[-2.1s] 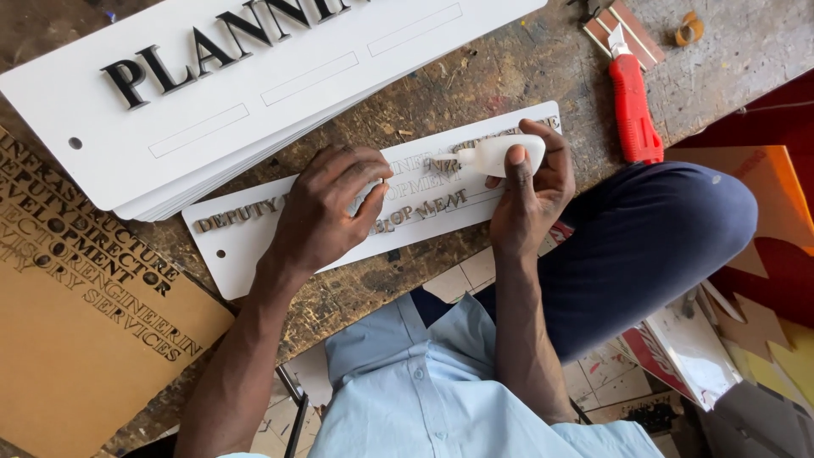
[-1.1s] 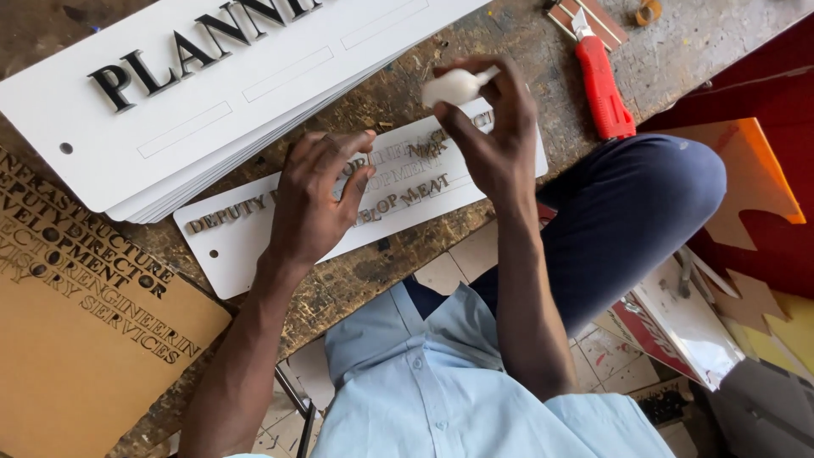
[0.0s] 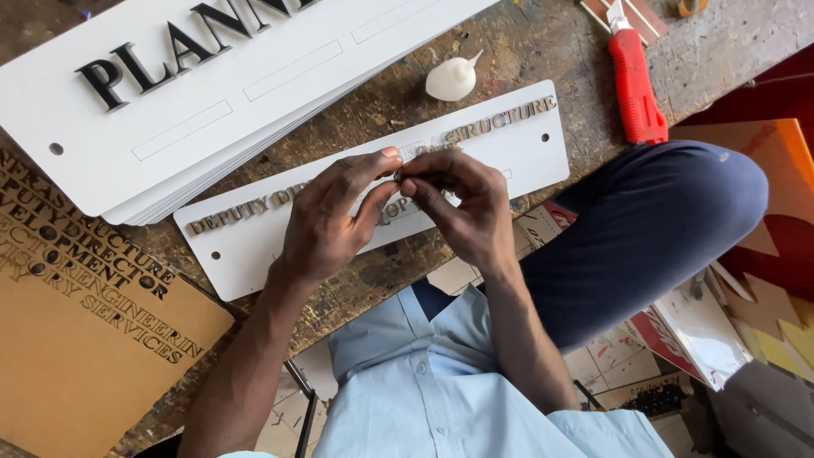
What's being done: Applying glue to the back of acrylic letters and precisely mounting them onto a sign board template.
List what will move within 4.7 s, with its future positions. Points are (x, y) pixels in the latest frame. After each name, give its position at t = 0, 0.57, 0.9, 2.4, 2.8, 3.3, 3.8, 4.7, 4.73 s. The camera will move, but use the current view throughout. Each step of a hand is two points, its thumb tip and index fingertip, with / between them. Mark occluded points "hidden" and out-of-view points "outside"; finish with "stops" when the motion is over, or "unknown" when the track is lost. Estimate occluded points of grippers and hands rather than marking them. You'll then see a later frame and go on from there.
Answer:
small acrylic letter I: (398, 176) (388, 171) (384, 176) (379, 156) stops
left hand: (393, 186)/(398, 153) (380, 181)/(359, 126) (382, 182)/(360, 127) (379, 170)/(376, 133) (379, 170)/(377, 134) (376, 170)/(376, 132) (376, 172)/(376, 133) (370, 169)/(372, 158) (369, 169)/(373, 158)
right hand: (403, 186)/(403, 168) (397, 186)/(393, 170) (400, 187)/(382, 176) (385, 162)/(379, 153) stops

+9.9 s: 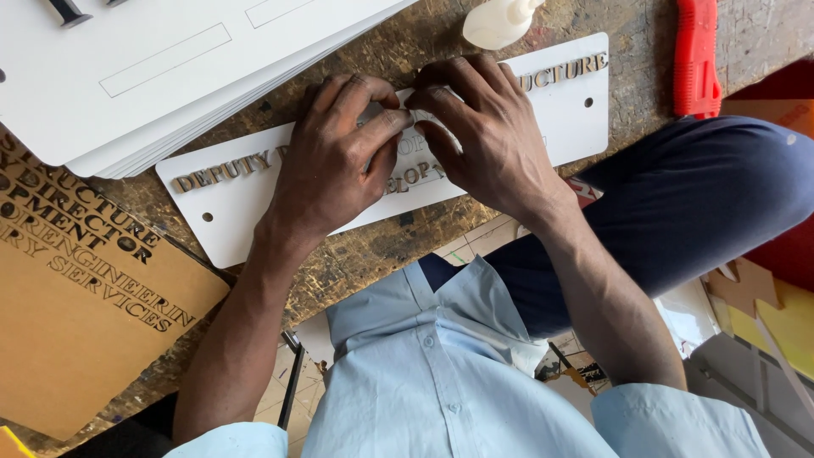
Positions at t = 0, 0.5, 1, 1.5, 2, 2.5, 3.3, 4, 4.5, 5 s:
small white glue bottle: (497, 23) (497, 23) (497, 23) (497, 23) (528, 30) (625, 37) outside (520, 22) (515, 24) (508, 26)
small acrylic letter I: (412, 117) (411, 117) hidden hidden hidden hidden (417, 101) stops
left hand: (390, 127)/(403, 117) (388, 135)/(395, 126) (389, 129)/(402, 124) (395, 131)/(399, 118) (425, 131)/(425, 100) (442, 119)/(449, 99) (387, 128)/(398, 109) (387, 126)/(391, 100) stops
right hand: (416, 113)/(413, 98) (419, 114)/(410, 99) (469, 158)/(460, 137) (536, 61)/outside (518, 57)/(537, 0) (603, 69)/outside outside (505, 34)/(510, 23) (499, 34)/(505, 20) (492, 34)/(504, 26)

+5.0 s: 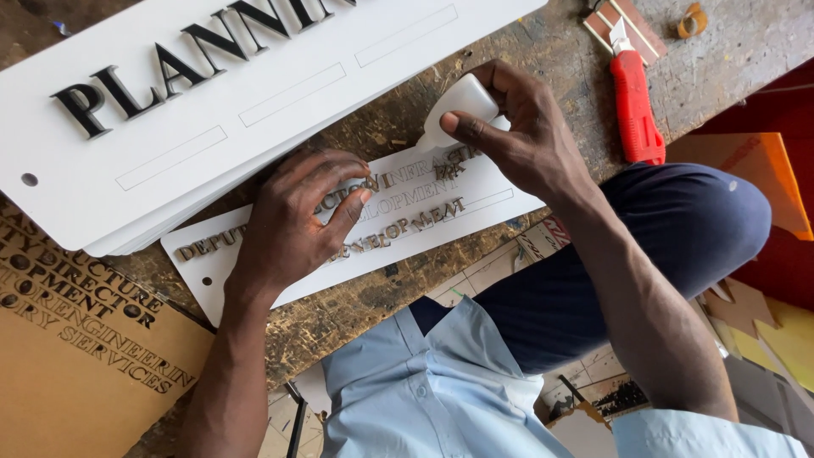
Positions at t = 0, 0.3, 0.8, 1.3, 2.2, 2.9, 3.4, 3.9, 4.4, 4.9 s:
small white glue bottle: (459, 111) (458, 111) (460, 111) (464, 110) (512, 144) (485, 176) (482, 172) (484, 174) (477, 178) (472, 178)
right hand: (444, 121)/(458, 109) (443, 121)/(457, 110) (442, 122)/(454, 104) (447, 123)/(459, 105) (505, 156)/(521, 125) (475, 184)/(499, 160) (470, 184)/(494, 154) (472, 186)/(494, 156) (465, 192)/(490, 162) (460, 194)/(483, 160)

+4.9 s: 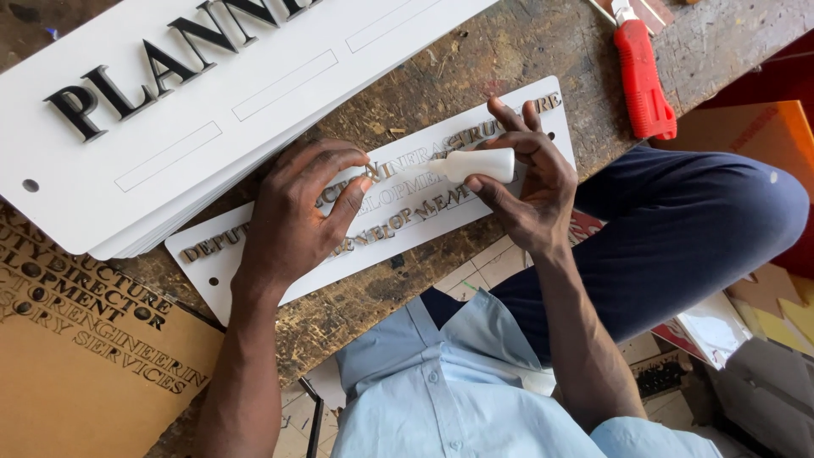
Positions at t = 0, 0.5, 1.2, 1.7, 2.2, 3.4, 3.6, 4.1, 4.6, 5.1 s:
small white glue bottle: (478, 165) (481, 168) (535, 137) (466, 99) (451, 82) stops
small acrylic letter N: (374, 170) (375, 172) (398, 177) (396, 172) (394, 167) (400, 174) (398, 170) stops
left hand: (365, 181)/(367, 163) (367, 182)/(367, 165) (396, 182)/(395, 167) (395, 180)/(389, 163) (387, 176)/(387, 164) (399, 178)/(391, 161) (399, 179)/(391, 156) (397, 177)/(387, 162) (390, 170)/(387, 166) (390, 170)/(387, 164)
right hand: (467, 183)/(489, 147) (468, 183)/(489, 149) (528, 168)/(558, 117) (460, 117)/(472, 74) (506, 84)/(518, 58) (403, 171)/(409, 160) (404, 170)/(406, 156) stops

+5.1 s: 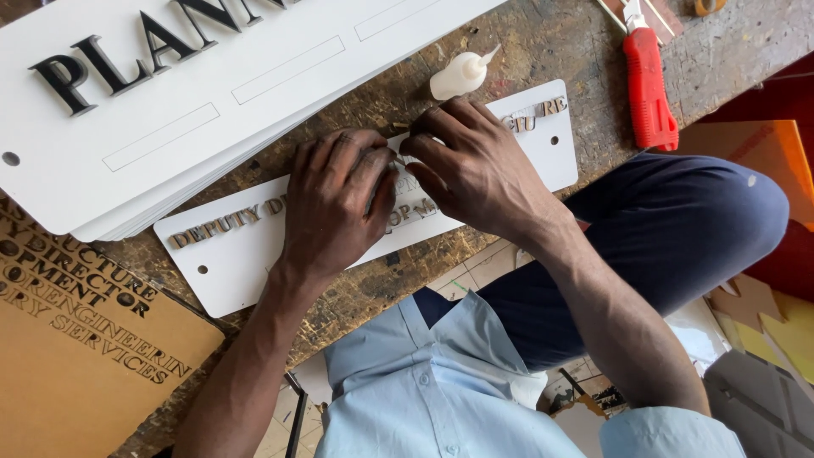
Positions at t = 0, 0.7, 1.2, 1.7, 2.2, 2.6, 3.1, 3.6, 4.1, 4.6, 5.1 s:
left hand: (391, 164)/(388, 157) (390, 165)/(388, 156) (391, 164)/(387, 154) (390, 164)/(387, 157) (392, 165)/(386, 161) (392, 166)/(385, 164) (392, 166)/(385, 164) (392, 166)/(387, 160) (390, 179)/(390, 152) (380, 183)/(389, 156) (386, 181)/(384, 159)
right hand: (401, 165)/(404, 148) (416, 154)/(406, 144) (404, 157)/(401, 147) (405, 158)/(405, 148) (402, 157)/(404, 145) (400, 157)/(404, 149) (406, 160)/(404, 148) (412, 160)/(404, 150) (418, 165)/(405, 149) (545, 81)/(554, 89) (462, 96)/(469, 56)

